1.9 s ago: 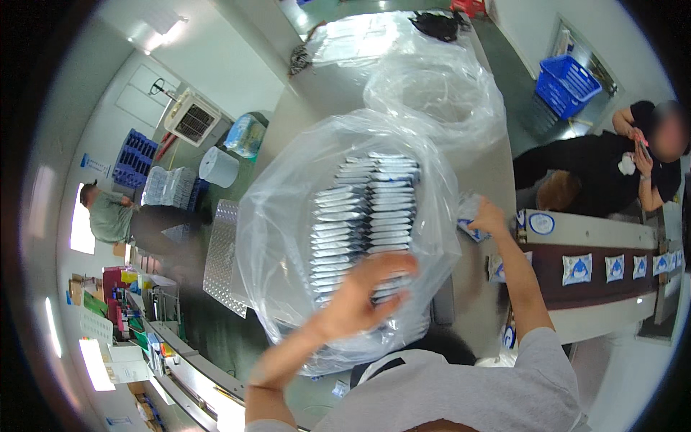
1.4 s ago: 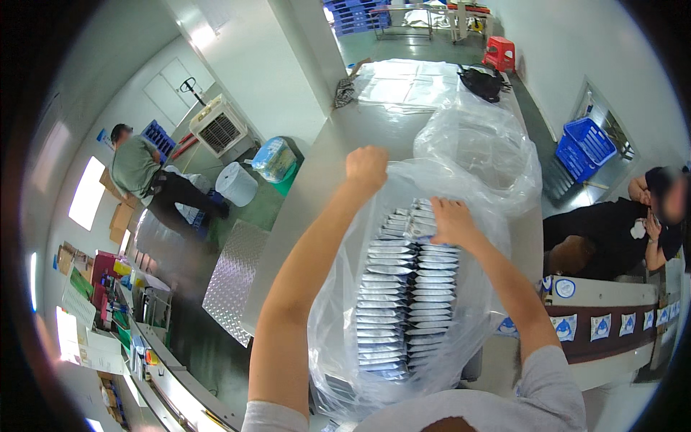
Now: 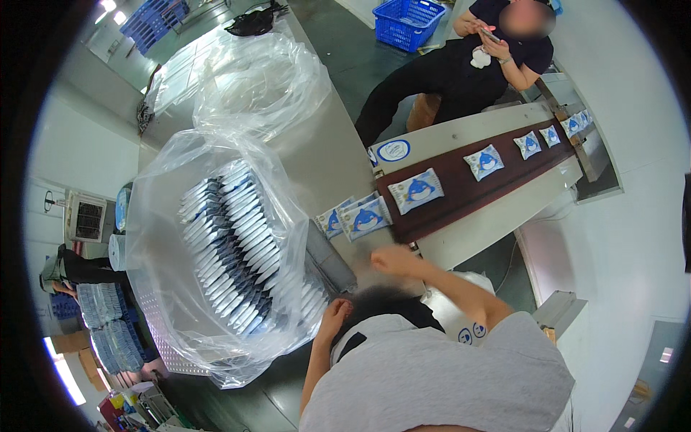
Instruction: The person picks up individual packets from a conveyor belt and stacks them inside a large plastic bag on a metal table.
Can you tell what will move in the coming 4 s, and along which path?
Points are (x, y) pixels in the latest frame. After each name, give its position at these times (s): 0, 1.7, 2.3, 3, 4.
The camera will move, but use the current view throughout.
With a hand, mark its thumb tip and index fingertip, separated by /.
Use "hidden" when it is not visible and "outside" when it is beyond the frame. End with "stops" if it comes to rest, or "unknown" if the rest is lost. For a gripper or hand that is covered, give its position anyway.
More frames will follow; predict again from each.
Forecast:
large clear plastic bag of packets: (225, 254) (225, 254) (230, 256) (230, 267) (232, 259)
bunch of blue and white packets: (356, 217) (336, 207) (291, 172) (296, 292) hidden
left hand: (346, 303)/(350, 304) (345, 237)/(344, 226) (325, 313)/(300, 307) (331, 334)/(329, 333) (300, 305)/(299, 303)
right hand: (376, 265)/(378, 263) (341, 220)/(331, 188) (298, 200)/(292, 183) (304, 308)/(289, 301) (410, 193)/(402, 192)

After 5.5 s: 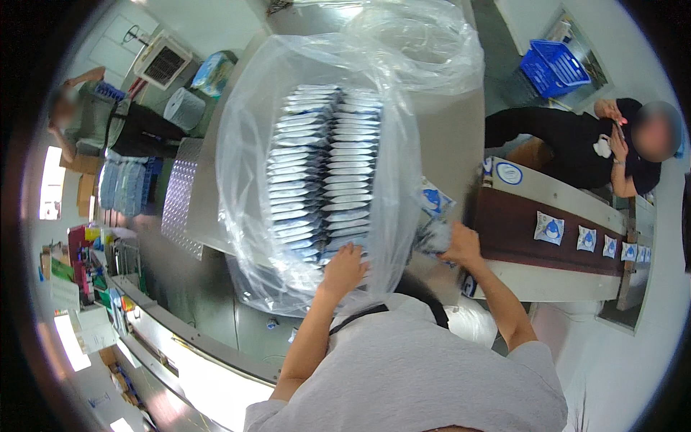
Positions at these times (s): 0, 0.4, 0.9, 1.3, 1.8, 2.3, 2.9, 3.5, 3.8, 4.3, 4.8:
bunch of blue and white packets: (434, 235) (324, 210) (350, 228) (357, 228) hidden hidden hidden hidden hidden hidden hidden
bunch of blue and white packets: hidden hidden (468, 209) (468, 209) (468, 209) (468, 209) (434, 233) (411, 188) (468, 159) (337, 186) (349, 195)
left hand: (366, 264)/(360, 246) (373, 276)/(361, 252) (341, 214)/(339, 208) (351, 216)/(347, 207) (342, 217)/(340, 207) (342, 220)/(340, 209) (347, 220)/(344, 209) (349, 220)/(345, 208) (355, 232)/(348, 210) (327, 199)/(319, 180) (349, 187)/(344, 171)
right hand: (442, 254)/(455, 224) (350, 238)/(352, 187) (362, 203)/(363, 193) (376, 225)/(377, 214) (521, 216)/(520, 210) (544, 230)/(543, 217) (434, 254)/(446, 222) (410, 186)/(423, 179) (457, 184)/(465, 165) (339, 197)/(340, 167) (429, 201)/(436, 187)

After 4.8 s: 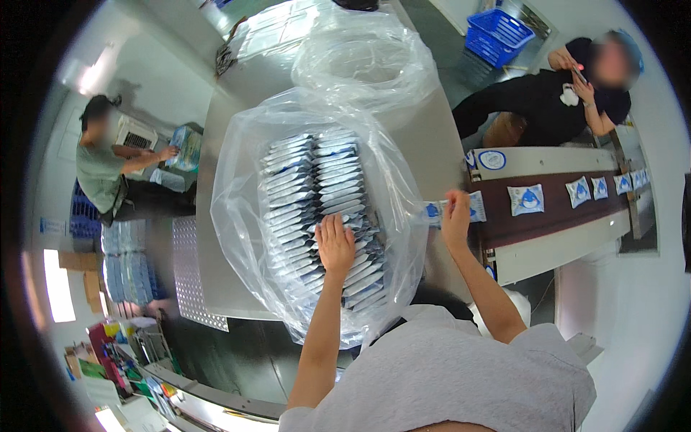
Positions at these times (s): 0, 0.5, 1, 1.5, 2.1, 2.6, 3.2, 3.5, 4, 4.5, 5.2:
bunch of blue and white packets: (445, 211) (445, 211) (445, 211) (445, 211) (441, 233) (339, 181) (346, 192) (338, 207) hidden hidden hidden
left hand: (348, 228)/(338, 214) (341, 230)/(333, 216) (339, 231)/(330, 216) (341, 231)/(333, 216) (345, 230)/(335, 215) (349, 231)/(340, 218) (337, 195)/(324, 180) (336, 203)/(324, 186) (328, 200)/(318, 184) stops
right hand: (426, 215)/(428, 201) (398, 262)/(397, 241) (444, 234)/(441, 214) (523, 205)/(518, 192) (453, 248)/(457, 216) (368, 203)/(363, 154) (359, 175)/(354, 163) (376, 194)/(373, 181) (408, 266)/(402, 244) (526, 184)/(522, 178) (501, 199)/(494, 189)

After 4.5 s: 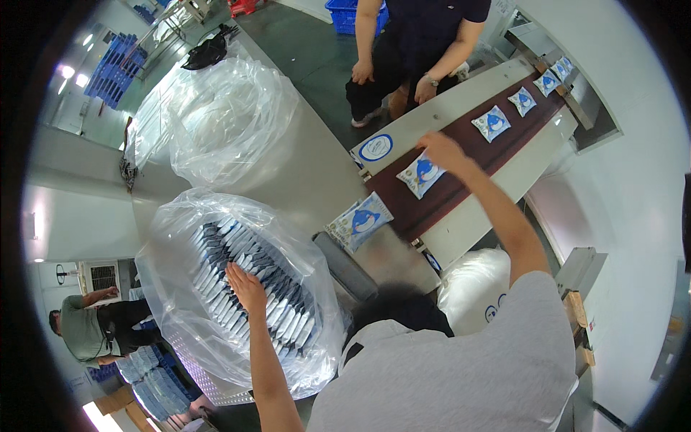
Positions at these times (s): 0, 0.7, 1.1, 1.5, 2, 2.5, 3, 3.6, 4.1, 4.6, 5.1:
bunch of blue and white packets: (361, 221) (361, 221) (357, 244) (327, 215) (243, 238) hidden hidden hidden hidden hidden hidden
bunch of blue and white packets: hidden hidden hidden hidden hidden hidden (358, 220) (358, 220) (358, 220) (356, 227) (368, 238)
left hand: (247, 272)/(232, 262) (249, 275)/(234, 263) (252, 274)/(235, 264) (256, 266)/(239, 258) (257, 267)/(236, 262) (248, 238)/(234, 227) (244, 244)/(227, 232) (240, 249)/(225, 237) (243, 252)/(228, 240) (246, 251)/(229, 238) (251, 244)/(233, 233)
right hand: (426, 151)/(420, 146) (403, 183)/(393, 176) (377, 253)/(359, 224) (330, 242)/(335, 197) (247, 248)/(228, 227) (281, 234)/(279, 225) (398, 275)/(401, 266) (392, 276)/(392, 270) (473, 136)/(463, 131) (374, 224)/(354, 214) (380, 250)/(384, 215)

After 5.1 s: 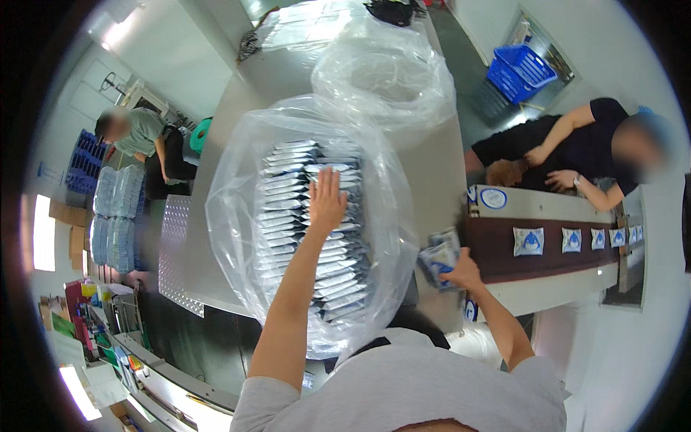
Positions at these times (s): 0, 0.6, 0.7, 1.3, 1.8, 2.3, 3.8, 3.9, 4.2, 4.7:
large clear plastic bag of packets: (311, 225) (307, 217) (305, 207) (281, 206) (309, 217) (306, 236) (307, 239) (307, 239) (307, 239) (310, 244)
bunch of blue and white packets: (442, 259) (324, 147) (337, 137) (327, 150) (336, 145) hidden hidden hidden hidden hidden
bunch of blue and white packets: hidden hidden hidden hidden (439, 240) (439, 240) (462, 246) (466, 250) (482, 276) (296, 319)
left hand: (345, 192)/(337, 170) (305, 89)/(311, 84) (307, 74)/(312, 72) (254, 163)/(242, 122) (267, 326)/(264, 321) (220, 358)/(194, 355) (432, 277)/(428, 283) (434, 275)/(432, 281) (454, 313)/(438, 272) (244, 349)/(241, 353)
right hand: (444, 274)/(464, 250) (338, 175)/(337, 131) (350, 155)/(342, 115) (337, 168)/(332, 146) (421, 300)/(425, 298) (418, 299)/(421, 297) (476, 257)/(466, 231) (480, 263)/(469, 235) (495, 286)/(475, 245) (315, 326)/(291, 303)

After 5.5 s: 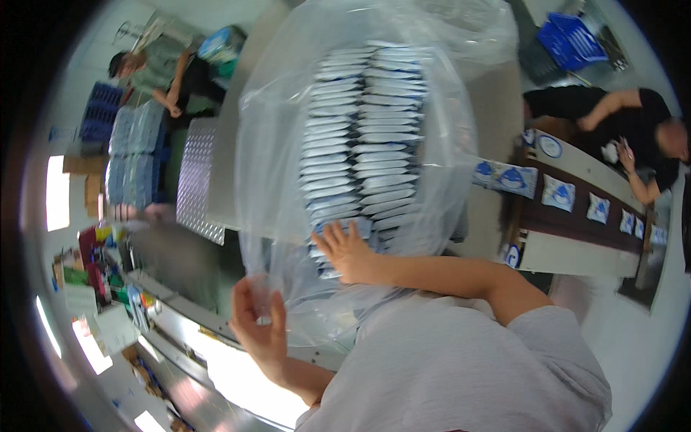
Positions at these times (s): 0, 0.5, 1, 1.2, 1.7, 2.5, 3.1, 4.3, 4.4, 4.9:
large clear plastic bag of packets: (356, 167) (340, 154) stops
bunch of blue and white packets: (502, 176) (502, 176) (502, 176) (502, 176) (473, 173) (518, 168) (326, 200) hidden hidden hidden
blue and white whale packet: hidden hidden hidden hidden hidden hidden hidden (620, 208) (620, 208) (579, 191)
left hand: (276, 294)/(251, 277) (490, 293)/(495, 262) (497, 241)/(495, 236) (490, 224)/(487, 217) (451, 175)/(458, 154) (532, 177)/(505, 146) (236, 235)/(228, 240) (352, 273)/(352, 268) (374, 281)/(374, 278) (471, 230)/(471, 230)
right hand: (340, 275)/(315, 235) (503, 197)/(504, 188) (589, 210)/(590, 198) (576, 202)/(575, 188) (483, 193)/(494, 163) (543, 186)/(523, 153) (340, 222)/(311, 175) (502, 210)/(502, 205) (537, 203)/(536, 196) (570, 203)/(570, 189)

